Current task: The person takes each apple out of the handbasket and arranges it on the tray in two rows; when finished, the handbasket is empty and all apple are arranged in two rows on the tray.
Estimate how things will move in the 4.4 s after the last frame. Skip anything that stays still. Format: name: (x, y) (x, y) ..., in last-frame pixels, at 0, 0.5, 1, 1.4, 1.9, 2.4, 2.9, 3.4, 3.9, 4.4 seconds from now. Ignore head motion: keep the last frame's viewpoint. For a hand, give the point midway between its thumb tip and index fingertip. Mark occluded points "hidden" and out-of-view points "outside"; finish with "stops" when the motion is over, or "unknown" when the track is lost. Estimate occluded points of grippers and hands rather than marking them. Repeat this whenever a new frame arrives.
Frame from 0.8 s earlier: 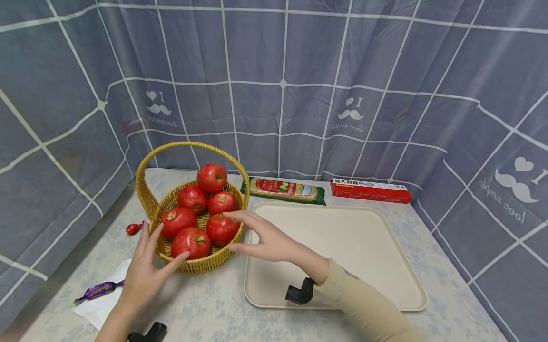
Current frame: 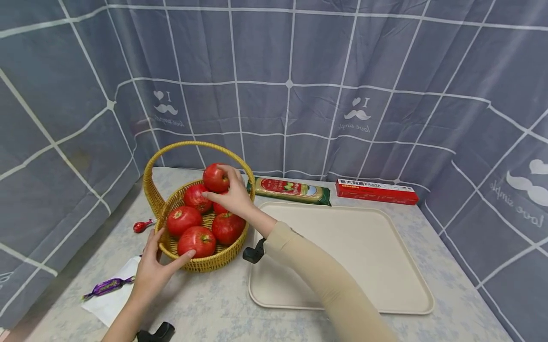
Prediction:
red apple: (216, 179) (216, 176) (215, 176) (215, 176) (215, 176) (208, 180) (210, 209) (271, 224) (277, 220) (276, 212)
right hand: (207, 179) (210, 171) (207, 172) (205, 174) (206, 171) (201, 174) (204, 205) (264, 219) (271, 213) (271, 206)

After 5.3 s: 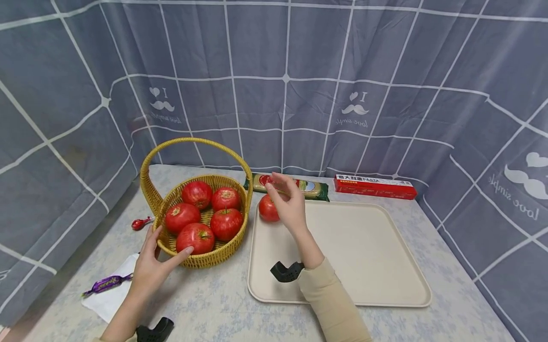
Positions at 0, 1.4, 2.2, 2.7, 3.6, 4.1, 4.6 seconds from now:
red apple: (226, 224) (223, 225) (222, 227) (221, 224) (306, 192) (322, 203) (324, 206)
right hand: (266, 181) (205, 218) (207, 228) (205, 226) (294, 193) (312, 199) (315, 200)

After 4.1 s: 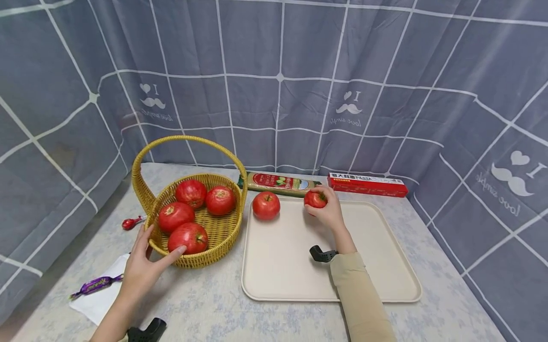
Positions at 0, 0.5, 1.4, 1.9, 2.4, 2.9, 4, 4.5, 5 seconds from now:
red apple: (188, 239) (188, 239) (188, 239) (188, 239) (189, 241) (188, 240) (276, 197) (336, 185) (357, 195)
right hand: (307, 198) (310, 199) (271, 188) (199, 217) (182, 224) (180, 235) (269, 194) (330, 181) (354, 191)

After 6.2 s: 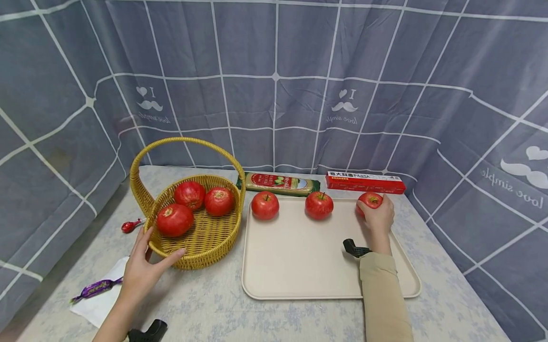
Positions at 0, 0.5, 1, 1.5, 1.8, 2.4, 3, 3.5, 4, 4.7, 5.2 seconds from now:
red apple: (219, 201) (219, 201) (219, 201) (219, 201) (215, 201) (207, 215) (205, 216) (239, 213) (278, 222) (270, 247) (265, 261)
right hand: (372, 200) (371, 177) (269, 193) (206, 213) (200, 200) (198, 211) (199, 216) (232, 207) (272, 219) (260, 251) (254, 257)

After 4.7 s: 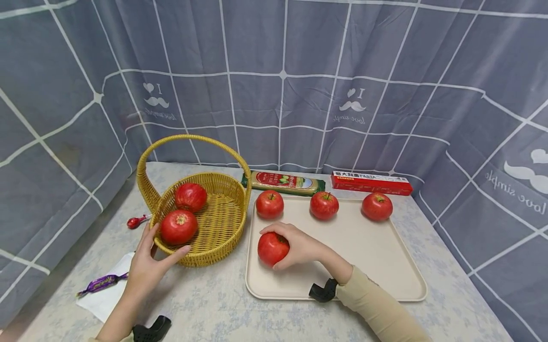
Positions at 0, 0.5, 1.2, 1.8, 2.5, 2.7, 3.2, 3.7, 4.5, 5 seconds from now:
red apple: (274, 248) (269, 264) (267, 269) stops
red apple: (178, 227) (178, 227) (178, 227) (177, 227) (180, 233) (185, 236) (202, 212) (282, 204) (335, 247) (336, 260)
right hand: (264, 251) (258, 258) (175, 209) (169, 216) (172, 223) (174, 230) (198, 209) (278, 205) (325, 247) (326, 261)

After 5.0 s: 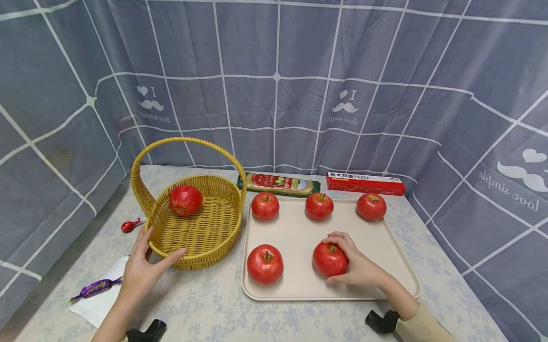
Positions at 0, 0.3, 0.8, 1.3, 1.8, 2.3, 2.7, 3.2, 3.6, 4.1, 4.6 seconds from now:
red apple: (186, 200) (186, 200) (186, 200) (186, 200) (186, 200) (183, 200) (177, 209) (170, 231) (191, 237) (246, 213) (348, 217)
right hand: (321, 261) (323, 263) (297, 208) (222, 192) (189, 191) (176, 199) (171, 206) (165, 234) (182, 234) (242, 210) (347, 213)

